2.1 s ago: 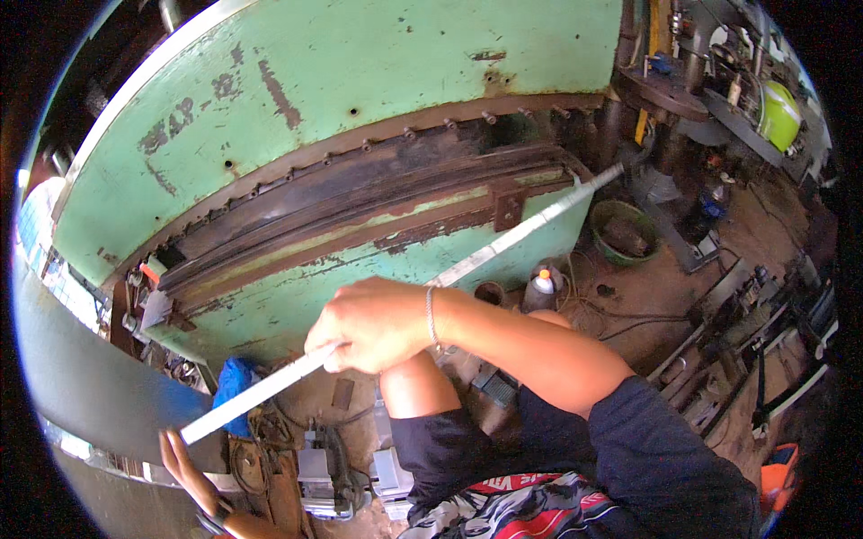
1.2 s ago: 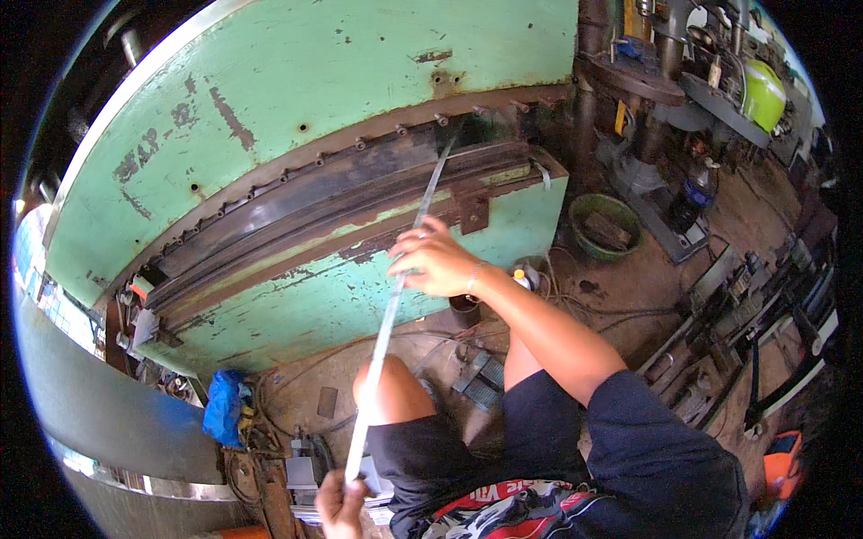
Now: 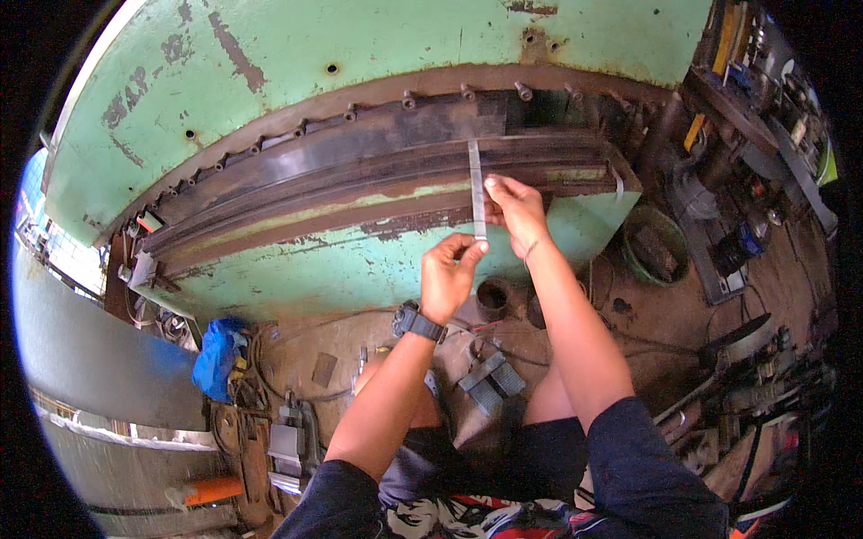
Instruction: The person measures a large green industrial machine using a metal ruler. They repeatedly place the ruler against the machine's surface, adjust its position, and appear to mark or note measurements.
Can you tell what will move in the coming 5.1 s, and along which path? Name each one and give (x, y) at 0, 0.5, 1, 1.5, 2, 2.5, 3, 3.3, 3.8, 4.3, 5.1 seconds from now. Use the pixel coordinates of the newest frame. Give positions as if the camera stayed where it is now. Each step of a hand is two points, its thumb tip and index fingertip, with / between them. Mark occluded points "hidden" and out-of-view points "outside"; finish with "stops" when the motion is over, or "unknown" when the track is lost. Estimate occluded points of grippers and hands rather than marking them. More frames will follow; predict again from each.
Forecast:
long thin metal strip: (477, 193) (464, 151) (463, 145) (458, 148) stops
left hand: (480, 246)/(476, 248) (467, 166)/(466, 176) (467, 159)/(472, 170) (462, 164)/(466, 172) (462, 160)/(466, 169) (456, 162)/(460, 171) (456, 162)/(461, 172) (456, 161)/(461, 170) (461, 154)/(464, 162) (457, 159)/(461, 171) (454, 228)/(460, 236)
right hand: (486, 184)/(482, 179) (472, 164)/(475, 164) (471, 155)/(474, 163) (468, 159)/(470, 163) (469, 154)/(471, 162) (463, 155)/(465, 165) (465, 158)/(468, 168) (465, 158)/(469, 167) (466, 151)/(473, 161) (465, 153)/(467, 164) (488, 165)/(482, 178)

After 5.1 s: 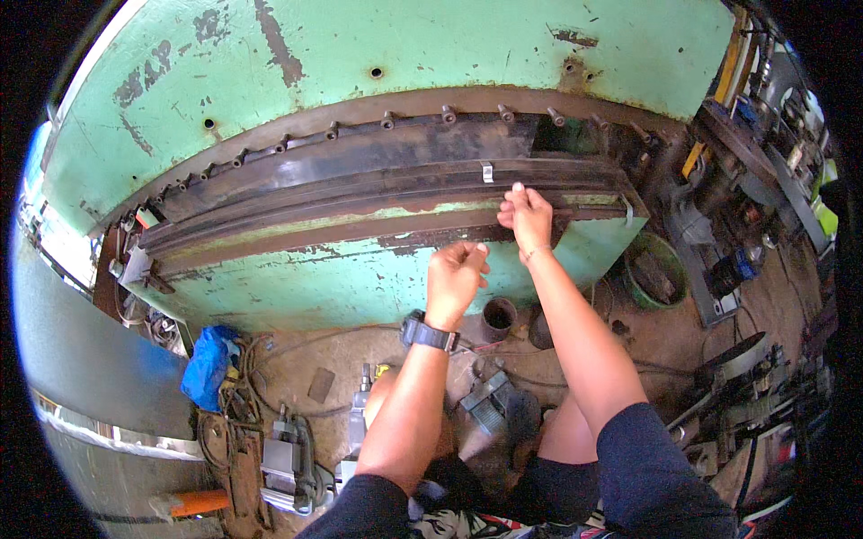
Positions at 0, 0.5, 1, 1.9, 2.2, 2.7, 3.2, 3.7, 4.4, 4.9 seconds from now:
long thin metal strip: (487, 172) (487, 172) (487, 172) (486, 167) (485, 164) (486, 166) (505, 194) (599, 278) (742, 301) (776, 331)
left hand: (481, 247)/(485, 256) (470, 226)/(475, 235) (434, 205)/(444, 210) (415, 222)/(422, 225) (419, 223)/(426, 228) (422, 223)/(429, 228) (474, 245)/(464, 211) (577, 262)/(583, 240) (751, 314)/(747, 303) (758, 294)/(750, 274)
right hand: (512, 187)/(504, 200) (514, 214)/(513, 223) (495, 181)/(504, 171) (496, 174)/(499, 172) (498, 168)/(499, 164) (502, 168)/(503, 161) (544, 216)/(545, 208) (662, 319)/(664, 307) (818, 374)/(820, 346) unknown

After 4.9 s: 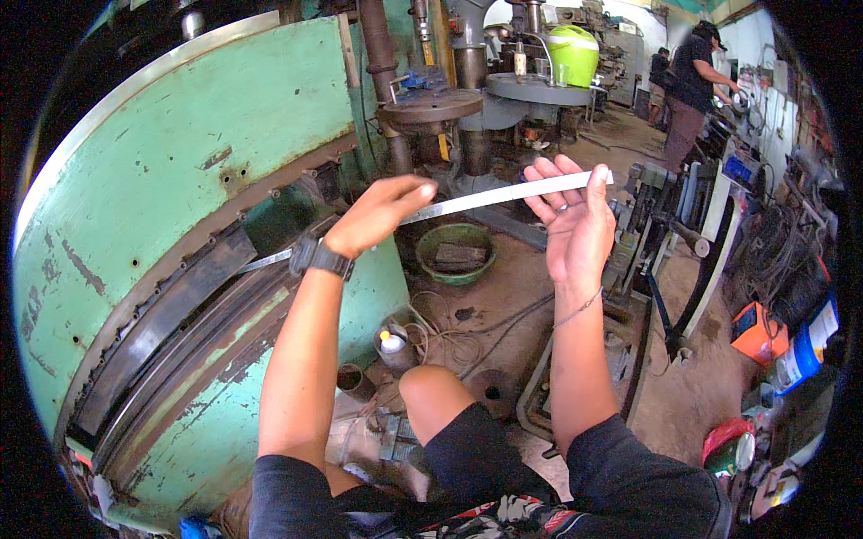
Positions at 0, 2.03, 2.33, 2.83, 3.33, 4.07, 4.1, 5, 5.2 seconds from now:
long thin metal strip: (438, 209) (341, 234) (308, 188) hidden hidden (404, 284) (394, 290) (345, 341) (329, 338)
grey-blue foot pedal switch: (399, 439) (399, 439) (399, 439) (399, 439) (410, 436) (375, 430) stops
left hand: (438, 199)/(436, 191) (136, 226)/(159, 242) (329, 414)/(316, 408) (386, 426)/(380, 435) (392, 433)/(387, 445) (335, 401)/(331, 402) (331, 390)/(327, 389) (293, 284)/(299, 286) (275, 280)/(279, 276)
right hand: (608, 172)/(558, 163) (360, 266)/(356, 273) (401, 269)/(407, 287) (528, 342)/(532, 355) (570, 357)/(571, 373) (539, 457)/(545, 472) (538, 460)/(543, 475) (478, 449)/(481, 462) (463, 445)/(458, 450)

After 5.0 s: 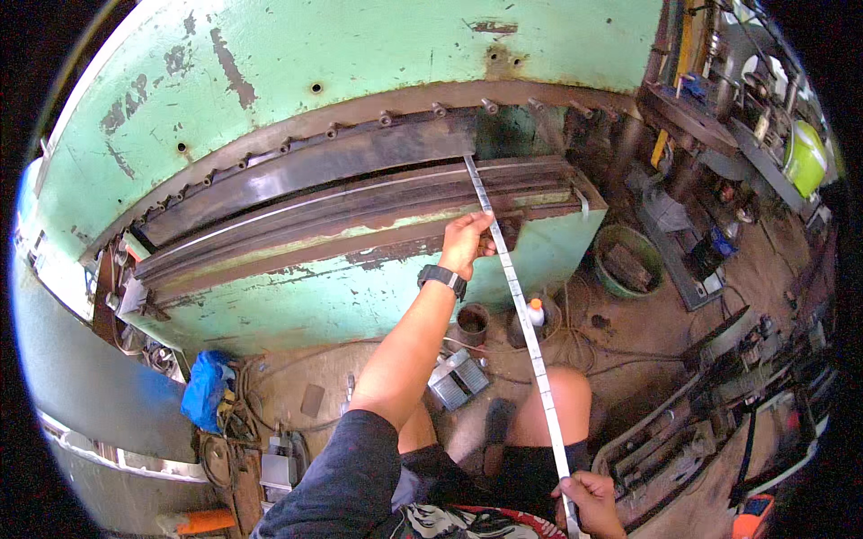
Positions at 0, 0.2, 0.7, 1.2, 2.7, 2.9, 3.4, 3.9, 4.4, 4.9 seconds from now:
long thin metal strip: (522, 310) (508, 297) (502, 288) (501, 291) (508, 335) (506, 325) (500, 307) stops
left hand: (489, 214)/(493, 218) (470, 198)/(474, 195) (466, 199)/(469, 192) (460, 194)/(469, 190) (463, 186)/(465, 183) stops
right hand: (565, 480)/(557, 491) (563, 474)/(553, 473) (553, 474)/(541, 469) (545, 487)/(538, 470) (554, 475)/(521, 479) stops

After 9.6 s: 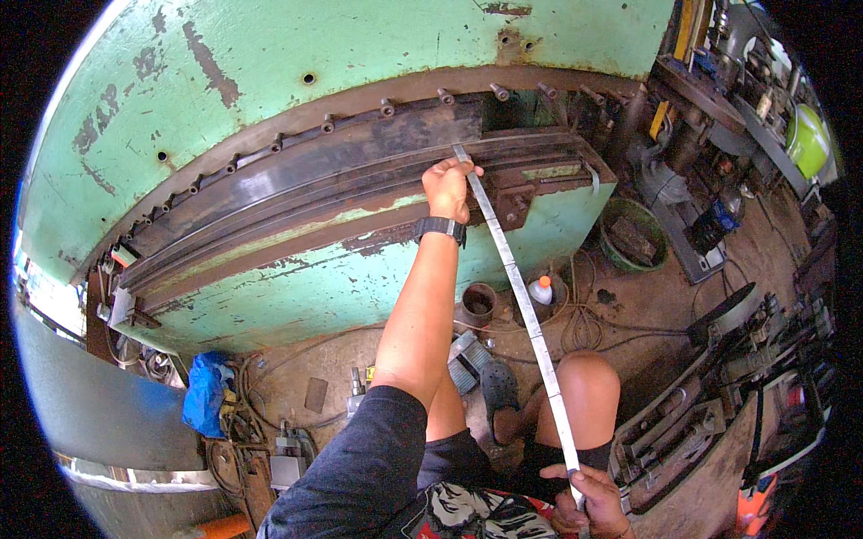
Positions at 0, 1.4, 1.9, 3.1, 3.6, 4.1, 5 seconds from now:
long thin metal strip: (522, 296) (527, 294) (527, 295) (525, 297) (529, 297) (530, 294) (633, 251)
left hand: (471, 163)/(472, 161) (472, 162)/(473, 162) (471, 161)/(473, 159) (472, 163)/(473, 160) (471, 159)/(472, 158) (448, 176)/(467, 185) (467, 175)/(482, 180)
right hand: (578, 470)/(544, 471) (583, 471)/(549, 472) (581, 472)/(549, 473) (581, 473)/(548, 473) (584, 471)/(550, 471) (590, 474)/(554, 473) (712, 490)/(728, 419)

